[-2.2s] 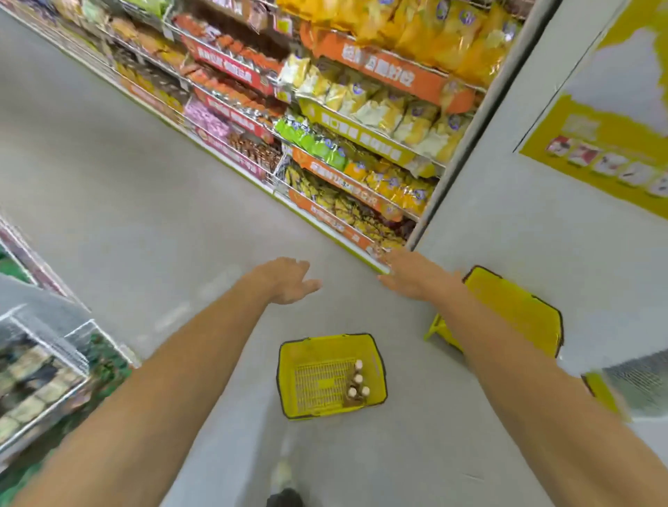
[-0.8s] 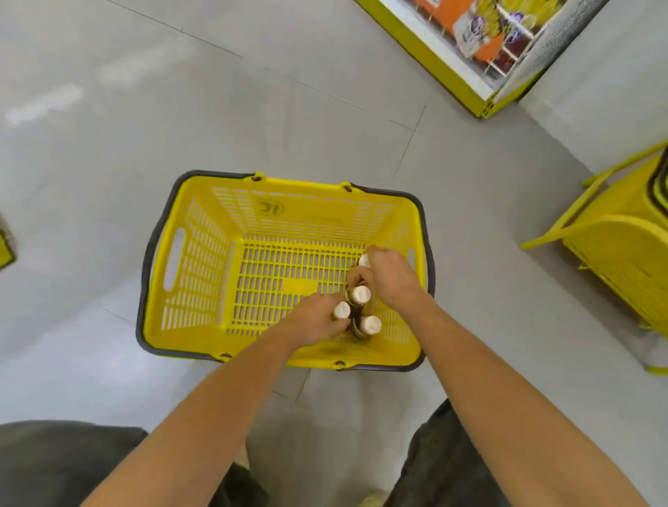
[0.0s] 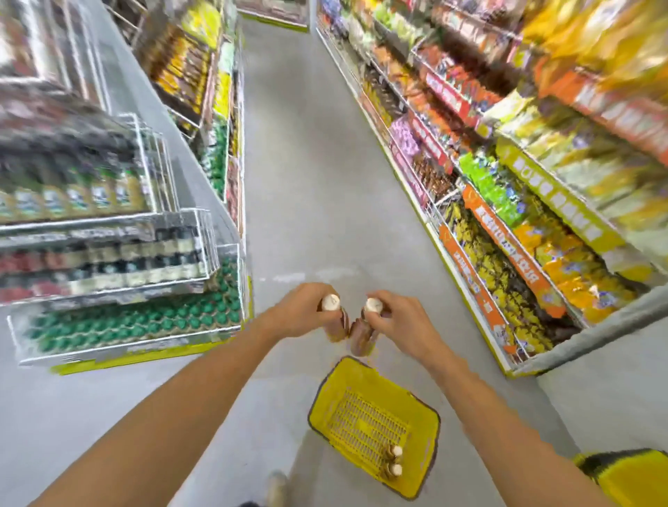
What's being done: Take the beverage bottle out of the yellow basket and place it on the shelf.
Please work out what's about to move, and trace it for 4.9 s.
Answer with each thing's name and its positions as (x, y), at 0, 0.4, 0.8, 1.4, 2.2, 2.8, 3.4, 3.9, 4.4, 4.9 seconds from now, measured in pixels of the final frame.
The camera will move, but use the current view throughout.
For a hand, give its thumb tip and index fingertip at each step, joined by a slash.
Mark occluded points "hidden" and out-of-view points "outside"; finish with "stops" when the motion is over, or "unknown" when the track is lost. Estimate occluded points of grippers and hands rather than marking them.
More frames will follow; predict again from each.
brown Nescafe coffee bottle with white cap: (335, 321) (75, 232) outside outside outside outside outside outside hidden hidden
brown Nescafe coffee bottle with white cap: (365, 329) (131, 226) outside outside outside outside outside outside hidden hidden
left hand: (333, 317)/(332, 315) (73, 203)/(43, 211) outside outside outside outside outside outside (87, 52)/(117, 43) (392, 298)/(407, 269)
right hand: (371, 317)/(368, 307) (126, 194)/(126, 187) outside outside outside outside outside outside (145, 70)/(189, 59) (457, 322)/(497, 317)

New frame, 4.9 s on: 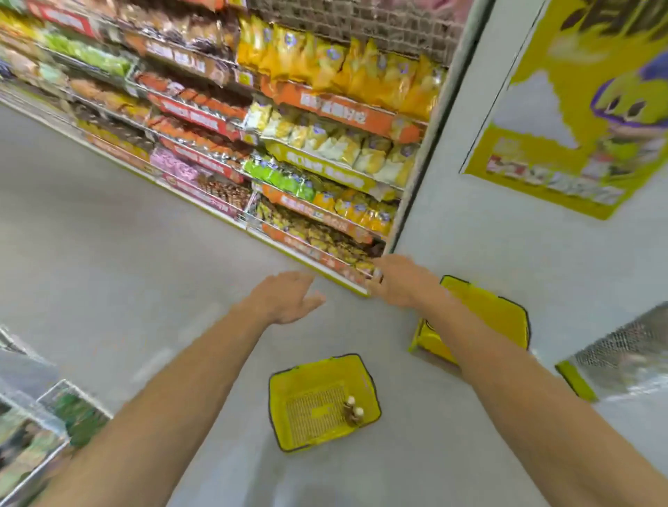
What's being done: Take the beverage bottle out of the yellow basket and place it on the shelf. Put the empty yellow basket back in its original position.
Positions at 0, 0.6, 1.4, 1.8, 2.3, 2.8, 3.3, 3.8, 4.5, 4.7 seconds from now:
brown Nescafe coffee bottle with white cap: (349, 406) (349, 406) (350, 400) (349, 401) (346, 360) (303, 257) outside hidden hidden hidden
brown Nescafe coffee bottle with white cap: (355, 417) (355, 417) (357, 411) (356, 413) (360, 372) (326, 258) (44, 316) hidden hidden hidden
left hand: (322, 295)/(310, 272) (341, 365)/(326, 363) (354, 400)/(348, 391) (353, 403)/(348, 400) (351, 358)/(347, 356) (306, 248)/(303, 244) outside unknown
right hand: (364, 282)/(374, 264) (379, 366)/(382, 359) (355, 408)/(361, 409) (360, 411)/(363, 410) (362, 370)/(363, 368) (326, 249)/(324, 243) (19, 295)/(16, 288) unknown

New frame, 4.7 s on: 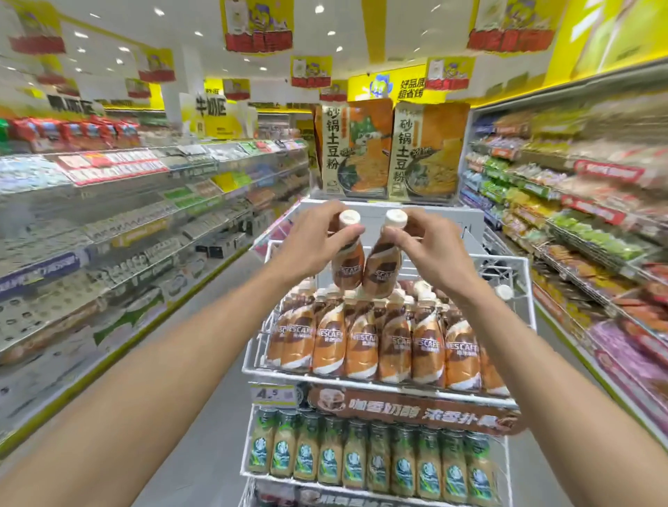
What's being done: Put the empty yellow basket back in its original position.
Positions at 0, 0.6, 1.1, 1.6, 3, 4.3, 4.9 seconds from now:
brown Nescafe coffee bottle with white cap: (348, 253) (358, 262) (360, 269) (355, 267) (361, 283) hidden hidden
brown Nescafe coffee bottle with white cap: (384, 257) (389, 260) (386, 272) (382, 275) (387, 282) hidden hidden
left hand: (362, 226)/(349, 227) (370, 261)/(363, 254) (371, 274)/(361, 271) (366, 273)/(355, 271) (370, 290)/(344, 292) (371, 294)/(368, 296) (376, 296)/(366, 294)
right hand: (384, 230)/(389, 231) (393, 255)/(400, 242) (385, 275)/(395, 274) (382, 279)/(390, 272) (412, 305)/(420, 284) (484, 307)/(502, 313) (488, 306)/(493, 305)

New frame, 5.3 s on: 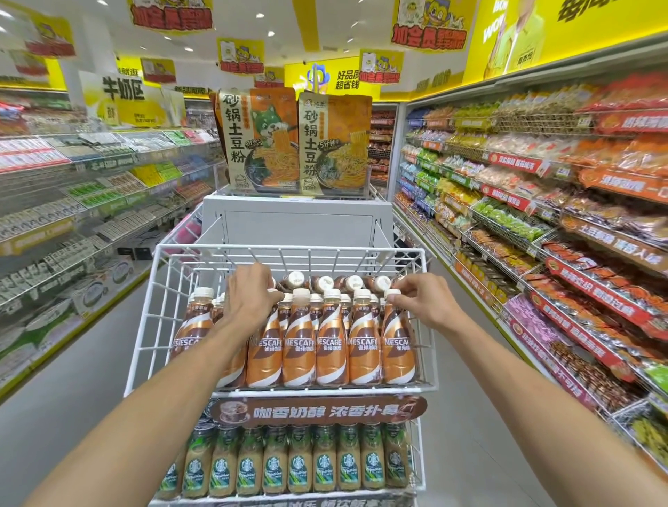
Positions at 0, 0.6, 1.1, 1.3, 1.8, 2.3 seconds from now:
left hand: (280, 296)/(265, 298) (282, 291)/(262, 297) (304, 297)/(292, 303) (306, 296)/(291, 303) (306, 295)/(295, 302) (312, 294)/(295, 300)
right hand: (388, 298)/(395, 296) (388, 297)/(398, 298) (356, 293)/(371, 301) (354, 295)/(367, 300) stops

